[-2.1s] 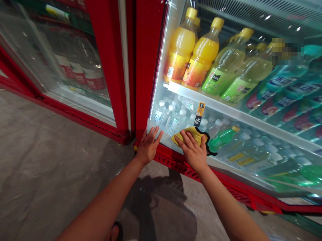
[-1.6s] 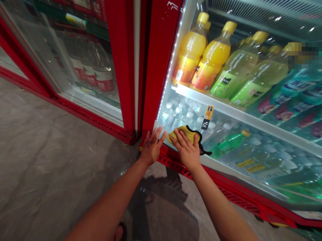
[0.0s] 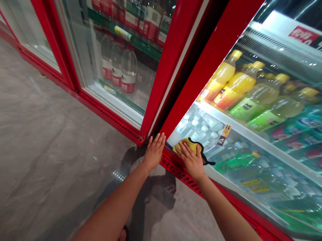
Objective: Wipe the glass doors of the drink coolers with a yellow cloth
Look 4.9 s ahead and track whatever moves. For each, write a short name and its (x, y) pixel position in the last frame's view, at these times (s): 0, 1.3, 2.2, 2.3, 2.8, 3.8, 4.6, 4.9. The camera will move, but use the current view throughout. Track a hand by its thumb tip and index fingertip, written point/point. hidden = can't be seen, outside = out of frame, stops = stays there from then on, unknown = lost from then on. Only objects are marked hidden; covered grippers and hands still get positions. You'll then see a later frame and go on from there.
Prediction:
yellow cloth with black trim: (189, 147) (171, 135) (187, 135) (182, 137) (191, 138) (217, 146) (215, 157) (226, 150)
left hand: (159, 149)/(166, 136) (153, 147)/(157, 132) (159, 143)/(164, 128) (162, 141)/(168, 127) (166, 142)/(173, 128) (175, 144)/(181, 130) (188, 150)/(198, 140) (190, 152)/(202, 143)
right hand: (183, 155)/(175, 146) (165, 144)/(158, 139) (179, 142)/(173, 133) (177, 145)/(169, 138) (183, 145)/(176, 137) (207, 154)/(202, 144) (207, 163)/(201, 155) (217, 156)/(212, 147)

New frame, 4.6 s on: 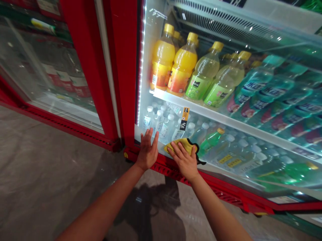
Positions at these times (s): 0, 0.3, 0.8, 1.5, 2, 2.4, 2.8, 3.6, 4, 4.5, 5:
yellow cloth with black trim: (182, 147) (188, 137) (203, 140) (219, 155) (226, 155) (227, 152) (226, 154) (251, 166) (256, 158) (264, 163) (278, 167)
left hand: (155, 146)/(158, 134) (159, 148)/(163, 136) (165, 153)/(173, 141) (174, 153)/(185, 144) (180, 156)/(192, 149) (187, 159)/(201, 153) (198, 157)/(215, 152) (213, 160)/(230, 157) (223, 165)/(243, 164) (229, 167)/(254, 168) (237, 170)/(264, 172)
right hand: (175, 155)/(168, 148) (181, 146)/(173, 138) (193, 149)/(185, 142) (208, 159)/(201, 152) (215, 160)/(208, 153) (218, 159)/(212, 150) (219, 160)/(215, 150) (234, 168)/(237, 158) (243, 164)/(246, 153) (251, 168)/(256, 157) (262, 172)/(270, 160)

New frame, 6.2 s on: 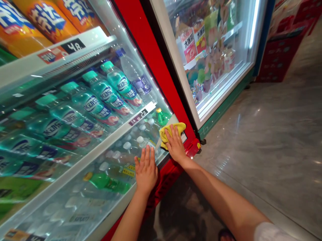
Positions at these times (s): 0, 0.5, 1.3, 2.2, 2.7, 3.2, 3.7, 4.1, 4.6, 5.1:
yellow cloth with black trim: (172, 132) (179, 126) (181, 114) (175, 102) (168, 105) (166, 110) (157, 119) (154, 119) (141, 129) (141, 136)
left hand: (154, 164)/(153, 149) (157, 161)/(158, 146) (160, 158)/(160, 143) (155, 159)/(158, 144) (146, 156)/(141, 135) (144, 153)/(141, 133) (142, 157)/(137, 137) (140, 167)/(136, 146) (131, 178)/(127, 156) (115, 199)/(114, 176)
right hand: (168, 142)/(163, 130) (175, 137)/(170, 125) (178, 124)/(177, 109) (169, 114)/(171, 97) (164, 116)/(166, 98) (163, 123)/(160, 106) (159, 132)/(148, 118) (152, 136)/(142, 121) (140, 147)/(127, 134) (141, 152)/(125, 141)

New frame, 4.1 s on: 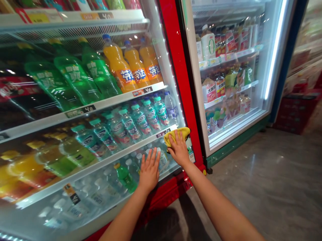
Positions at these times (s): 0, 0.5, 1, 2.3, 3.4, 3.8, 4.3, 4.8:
yellow cloth with black trim: (177, 137) (166, 141) (165, 146) (147, 170) (120, 182) (118, 179) (97, 189) (89, 196)
left hand: (157, 169)/(160, 152) (149, 175)/(153, 157) (135, 187)/(141, 168) (104, 208)/(113, 189) (79, 226)/(89, 205) (66, 239)/(74, 216) outside/(53, 226) outside/(45, 231)
right hand: (171, 148)/(169, 136) (161, 154)/(158, 141) (160, 158)/(154, 146) (150, 179)/(137, 178) (123, 194)/(109, 194) (117, 195)/(106, 184) (96, 204)/(81, 192) (89, 211)/(72, 201)

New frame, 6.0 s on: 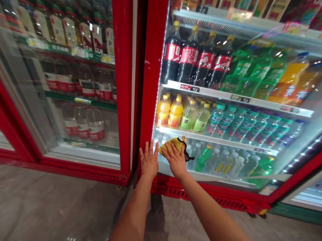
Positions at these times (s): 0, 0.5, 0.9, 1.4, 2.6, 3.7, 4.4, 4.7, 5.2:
yellow cloth with black trim: (173, 147) (166, 146) (166, 136) (163, 138) (150, 138) (162, 122) (168, 140) (181, 129) (194, 136)
left hand: (153, 159)/(158, 143) (148, 159)/(151, 144) (145, 158)/(146, 143) (143, 160)/(146, 145) (138, 157)/(137, 142) (141, 149)/(140, 134) (150, 149)/(151, 134) (154, 150)/(157, 134) (164, 150)/(169, 135)
right hand: (169, 157)/(162, 149) (163, 154)/(155, 147) (160, 146)/(153, 137) (158, 148)/(151, 141) (147, 150)/(139, 146) (157, 134)/(150, 125) (165, 149)/(157, 143) (175, 140)/(169, 130) (187, 146)/(182, 137)

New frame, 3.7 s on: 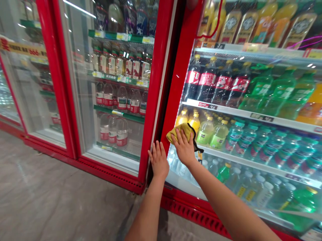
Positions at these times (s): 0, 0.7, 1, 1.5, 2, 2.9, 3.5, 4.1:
yellow cloth with black trim: (181, 133) (186, 151) (199, 142) (213, 150) (224, 156) (227, 161) (247, 172) (252, 171)
left hand: (161, 157)/(161, 143) (168, 158)/(170, 144) (172, 159)/(176, 144) (181, 161)/(188, 146) (192, 161)/(197, 147) (211, 161)/(219, 149) (222, 167)/(232, 156) (232, 168)/(242, 157)
right hand: (176, 145)/(170, 136) (183, 160)/(175, 153) (192, 152)/(188, 142) (205, 160)/(200, 150) (218, 165)/(212, 156) (222, 171)/(217, 161) (241, 182)/(235, 170) (247, 180)/(242, 168)

